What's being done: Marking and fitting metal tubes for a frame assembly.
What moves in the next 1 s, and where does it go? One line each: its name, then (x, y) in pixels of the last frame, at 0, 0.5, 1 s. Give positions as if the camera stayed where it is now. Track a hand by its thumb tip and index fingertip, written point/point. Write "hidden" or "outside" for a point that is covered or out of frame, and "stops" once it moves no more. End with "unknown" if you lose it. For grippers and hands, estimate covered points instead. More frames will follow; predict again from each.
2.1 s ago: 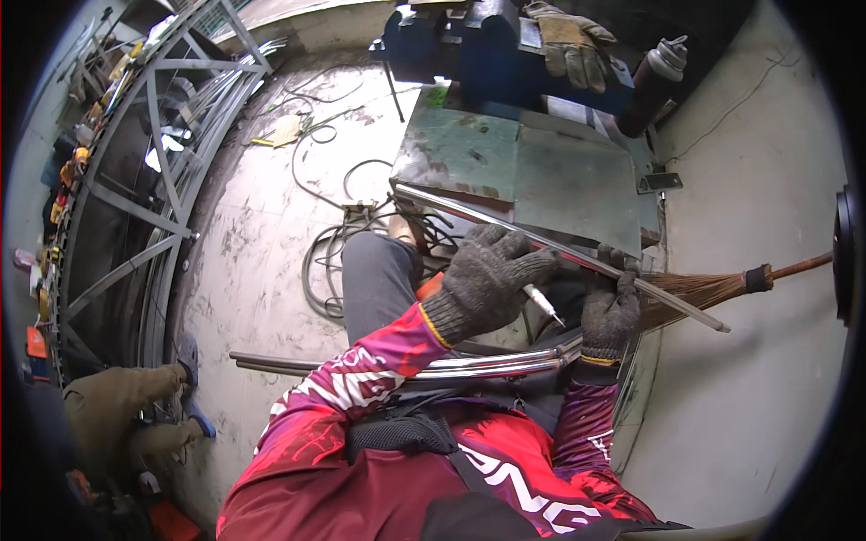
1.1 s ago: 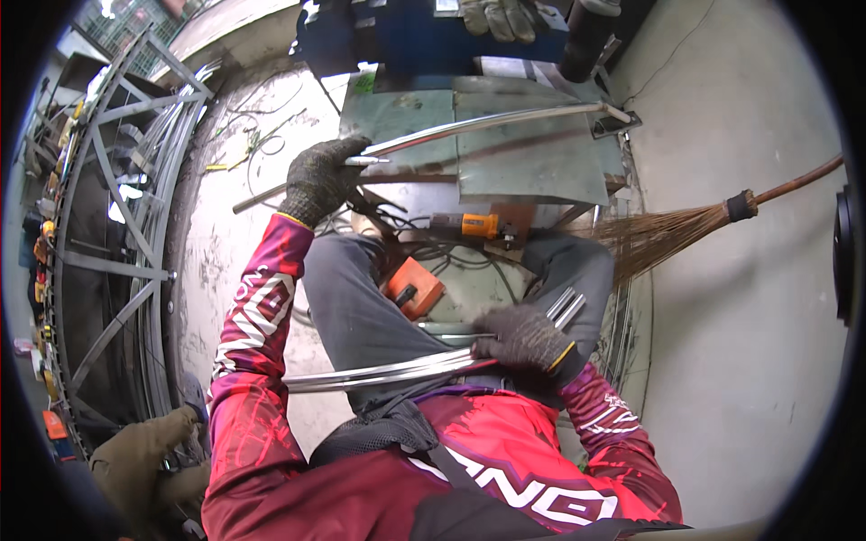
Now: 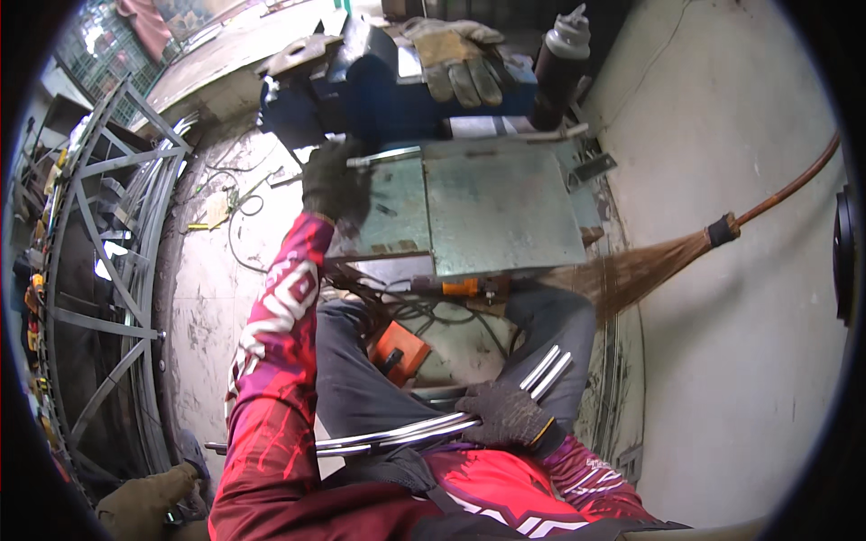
bent chrome metal tube: (413, 429) (424, 426) (451, 404)
bent chrome metal tube: (417, 438) (424, 438) (448, 422)
white marker pen: (359, 162) (428, 394) (452, 377)
left hand: (361, 166)/(357, 147) (433, 412)/(441, 398) (466, 391)/(476, 368)
right hand: (467, 433)/(462, 408) (482, 408)/(474, 391) (532, 352)/(552, 328)

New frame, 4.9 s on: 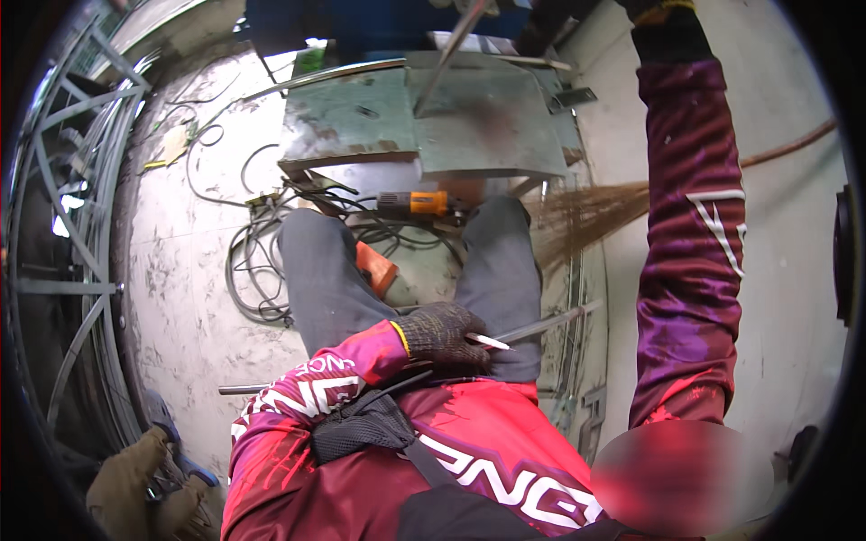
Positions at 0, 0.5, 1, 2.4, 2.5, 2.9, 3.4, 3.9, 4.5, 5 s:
bent chrome metal tube: (461, 30) outside outside outside outside outside outside outside outside outside
white marker pen: (489, 341) (375, 124) (390, 104) (392, 118) stops
left hand: (483, 356)/(474, 339) (373, 149)/(375, 138) (382, 119)/(379, 119) (382, 128)/(380, 126) stops

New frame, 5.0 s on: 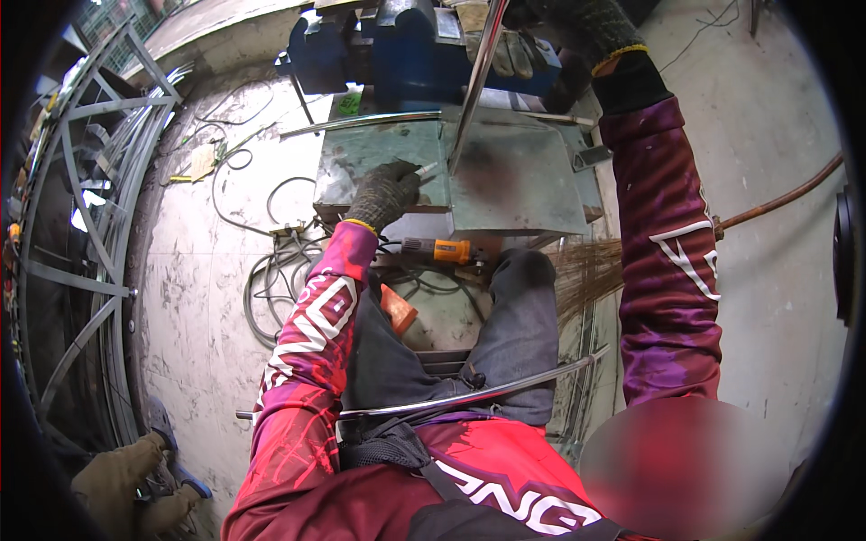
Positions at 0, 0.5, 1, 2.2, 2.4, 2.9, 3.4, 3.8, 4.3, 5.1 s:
right hand: outside outside outside outside outside outside (486, 10)/(500, 12) (491, 8)/(504, 8) (465, 4)/(482, 7) outside/(475, 0)

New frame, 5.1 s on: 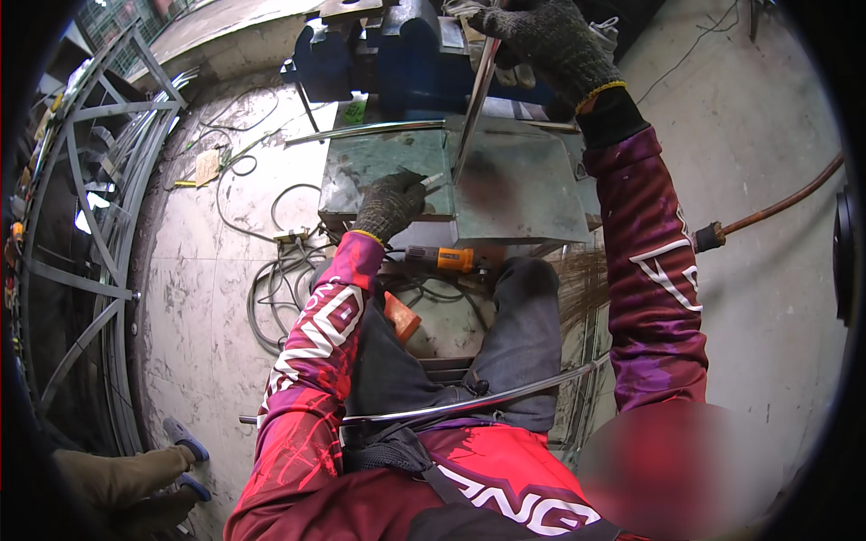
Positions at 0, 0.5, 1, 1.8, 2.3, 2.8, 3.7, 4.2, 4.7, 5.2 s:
right hand: (471, 11)/(481, 11) (478, 17)/(491, 20) (495, 20)/(505, 16) (479, 15)/(493, 11) (476, 18)/(499, 26) (474, 23)/(489, 25) (483, 23)/(492, 25) (484, 25)/(491, 26) (480, 26)/(480, 17) (475, 28)/(484, 23)

